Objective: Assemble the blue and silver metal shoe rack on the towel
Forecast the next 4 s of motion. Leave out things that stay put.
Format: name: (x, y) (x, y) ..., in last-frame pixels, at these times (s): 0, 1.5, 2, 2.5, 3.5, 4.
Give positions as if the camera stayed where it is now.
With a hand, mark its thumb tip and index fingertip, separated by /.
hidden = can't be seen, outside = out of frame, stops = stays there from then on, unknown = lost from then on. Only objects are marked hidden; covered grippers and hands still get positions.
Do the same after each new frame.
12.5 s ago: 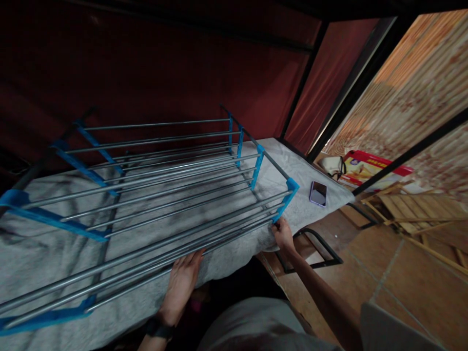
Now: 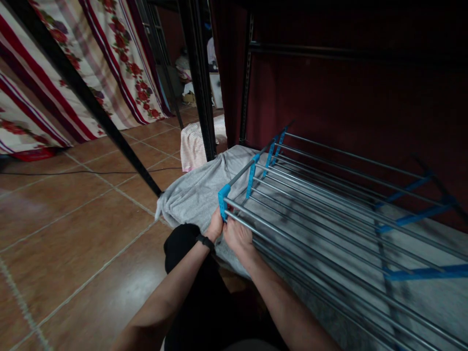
silver metal rod: (292, 273) (292, 277) (280, 265) (291, 278) stops
right hand: (227, 222)/(228, 220) (232, 238)/(235, 235) (230, 235)/(234, 231) (236, 235)/(238, 234) (231, 231)/(226, 225) (228, 231)/(227, 227)

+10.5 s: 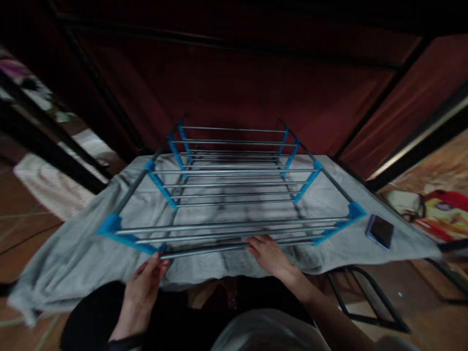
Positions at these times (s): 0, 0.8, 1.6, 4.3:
silver metal rod: (241, 246) (242, 249) (237, 251) (228, 259)
right hand: (248, 248)/(245, 246) (249, 249)/(247, 246) (229, 254)/(222, 244) (161, 250)/(154, 250)

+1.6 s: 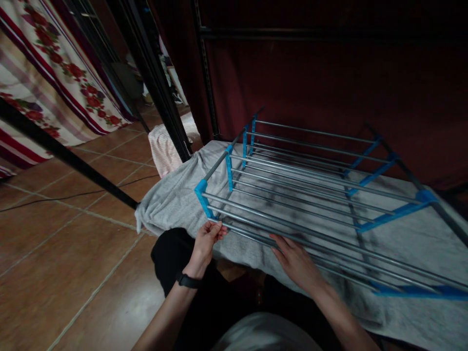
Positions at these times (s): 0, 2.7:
silver metal rod: (284, 251) (273, 254)
left hand: (224, 223)/(222, 227) (213, 199)/(214, 211)
right hand: (275, 249)/(269, 237) (219, 218)/(214, 216)

